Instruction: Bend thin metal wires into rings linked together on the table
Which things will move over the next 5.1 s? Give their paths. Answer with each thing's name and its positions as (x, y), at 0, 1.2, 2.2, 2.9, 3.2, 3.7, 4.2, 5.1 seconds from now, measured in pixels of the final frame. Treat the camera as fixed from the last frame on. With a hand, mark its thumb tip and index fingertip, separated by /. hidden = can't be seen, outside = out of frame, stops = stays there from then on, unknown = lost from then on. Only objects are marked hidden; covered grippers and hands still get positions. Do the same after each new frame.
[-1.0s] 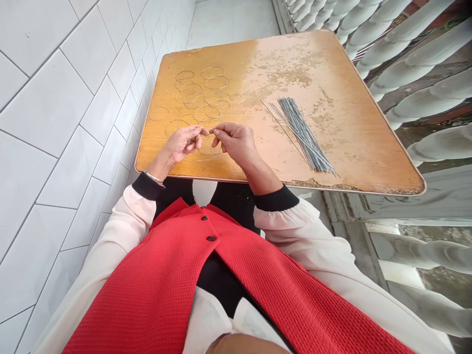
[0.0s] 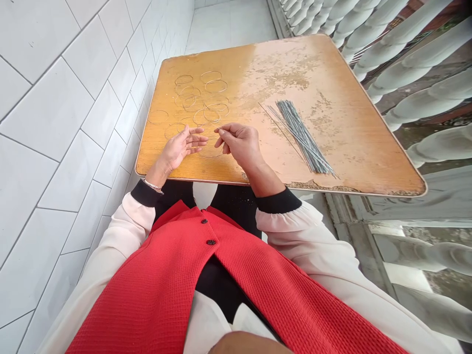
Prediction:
left hand: (190, 119)/(204, 133) (197, 149)/(204, 138) (206, 134)/(200, 142) (196, 133)/(195, 140) (191, 138)/(197, 143) (197, 142)/(198, 151) (201, 134)/(185, 146) (192, 128)/(195, 139)
right hand: (215, 130)/(214, 135) (214, 135)/(213, 142) (212, 137)/(207, 143) (216, 136)/(213, 138) (215, 140)/(212, 141) (211, 142)/(206, 142) (210, 141)/(204, 141) (213, 138)/(209, 139)

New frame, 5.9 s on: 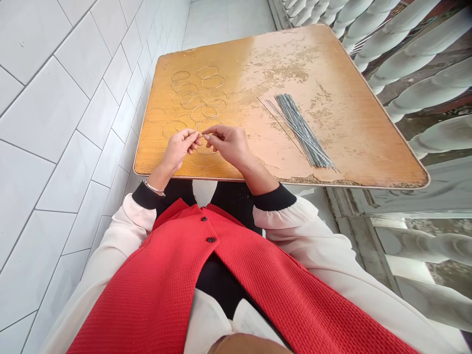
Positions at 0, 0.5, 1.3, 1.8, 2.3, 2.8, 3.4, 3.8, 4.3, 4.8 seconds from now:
left hand: (197, 132)/(200, 139) (199, 134)/(201, 139) (199, 131)/(198, 137) (202, 133)/(200, 140) (195, 124)/(200, 133) (196, 122)/(197, 136) (194, 120)/(202, 126) (182, 110)/(207, 113) (171, 113)/(196, 117) (176, 114)/(197, 118)
right hand: (204, 137)/(201, 137) (206, 136)/(206, 143) (209, 140)/(204, 139) (201, 137)/(203, 142) (211, 128)/(216, 133) (216, 130)/(216, 135) (209, 130)/(213, 136) (207, 131)/(210, 137) (204, 135)/(208, 137) (206, 135)/(209, 138)

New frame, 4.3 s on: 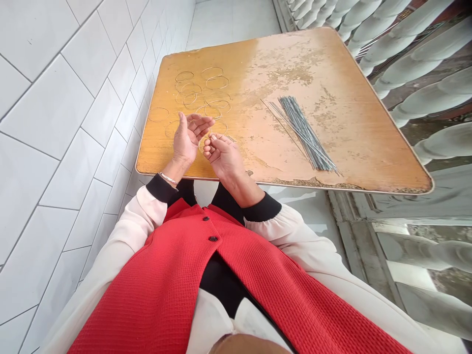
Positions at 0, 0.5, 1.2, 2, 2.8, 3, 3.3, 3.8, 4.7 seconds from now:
left hand: (175, 112)/(199, 117) (179, 114)/(200, 118) (182, 113)/(203, 115) (201, 125)/(205, 134) (203, 139)/(209, 143) (206, 143)/(211, 148) (204, 141)/(205, 148) (205, 137)/(203, 146) (206, 136)/(205, 144)
right hand: (207, 136)/(211, 138) (209, 136)/(212, 138) (213, 136)/(215, 136) (222, 120)/(224, 128) (218, 124)/(217, 125) (210, 133)/(210, 139) (210, 138)/(211, 143) (209, 136)/(210, 142) (216, 131)/(212, 137)

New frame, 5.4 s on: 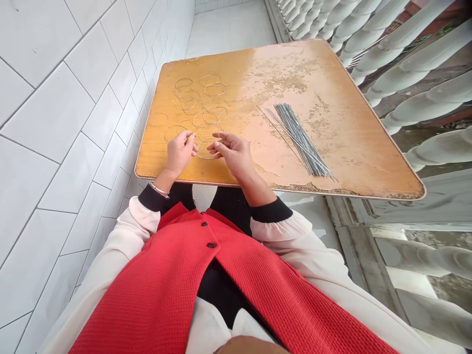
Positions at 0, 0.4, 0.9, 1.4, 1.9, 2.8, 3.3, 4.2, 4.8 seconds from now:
thin wire ring: (176, 136) (176, 136) (176, 136) (176, 136) (184, 152) (183, 152) (183, 152) (183, 150) (190, 139)
left hand: (195, 135)/(197, 141) (193, 130)/(196, 136) (206, 132)/(208, 141) (200, 130)/(204, 136) (178, 141)/(178, 145) (182, 154)/(172, 132) (191, 138)/(179, 121) (185, 166)/(187, 145) (197, 135)/(193, 124)
right hand: (211, 140)/(210, 136) (218, 133)/(213, 135) (213, 136)/(208, 137) (216, 136)/(212, 136) (206, 159)/(200, 158) (209, 171)/(204, 152) (198, 152)/(196, 136) (214, 97)/(217, 81) (208, 113)/(212, 99)

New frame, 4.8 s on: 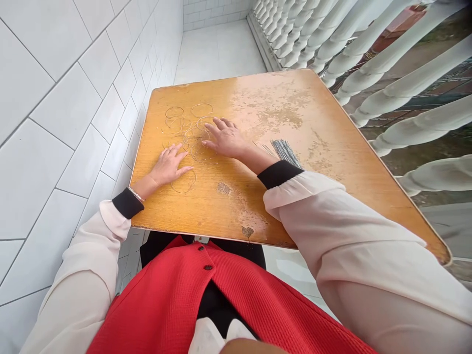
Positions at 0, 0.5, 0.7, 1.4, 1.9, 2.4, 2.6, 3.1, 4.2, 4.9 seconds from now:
thin wire ring: (182, 180) (180, 178) (180, 181) (183, 179) (185, 178) (178, 171) (176, 168) hidden hidden hidden
straight thin metal wire: hidden hidden hidden hidden hidden hidden hidden hidden (276, 170) (218, 184)
left hand: (190, 167)/(186, 153) (192, 173)/(189, 157) (187, 171)/(184, 157) (178, 169)/(179, 163) (173, 167)/(178, 164) (167, 161)/(174, 159) (166, 156)/(172, 153) (191, 171)/(195, 160) (186, 165)/(192, 160) (191, 172)/(198, 166)
right hand: (201, 142)/(204, 126) (201, 175)/(196, 161) (208, 169)/(204, 157) unknown

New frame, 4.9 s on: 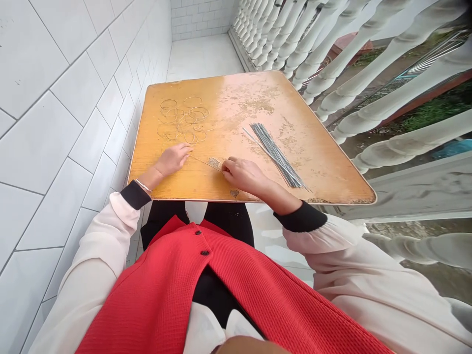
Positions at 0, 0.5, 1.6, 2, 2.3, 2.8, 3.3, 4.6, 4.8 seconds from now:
straight thin metal wire: (210, 165) (209, 181) (206, 197) (210, 197) (206, 152) (198, 124) (198, 124) (196, 120) (196, 120)
left hand: (186, 156)/(192, 151) (191, 181)/(200, 178) (191, 204)/(194, 199) (193, 201)/(198, 198) (186, 157)/(188, 158) (180, 122)/(184, 129) (182, 123)/(187, 129) (182, 119)/(185, 122) (183, 118)/(185, 123)
right hand: (226, 171)/(223, 174) (223, 187)/(219, 184) (226, 198)/(221, 198) (230, 194)/(222, 194) (226, 154)/(219, 156) (209, 126)/(206, 132) stops

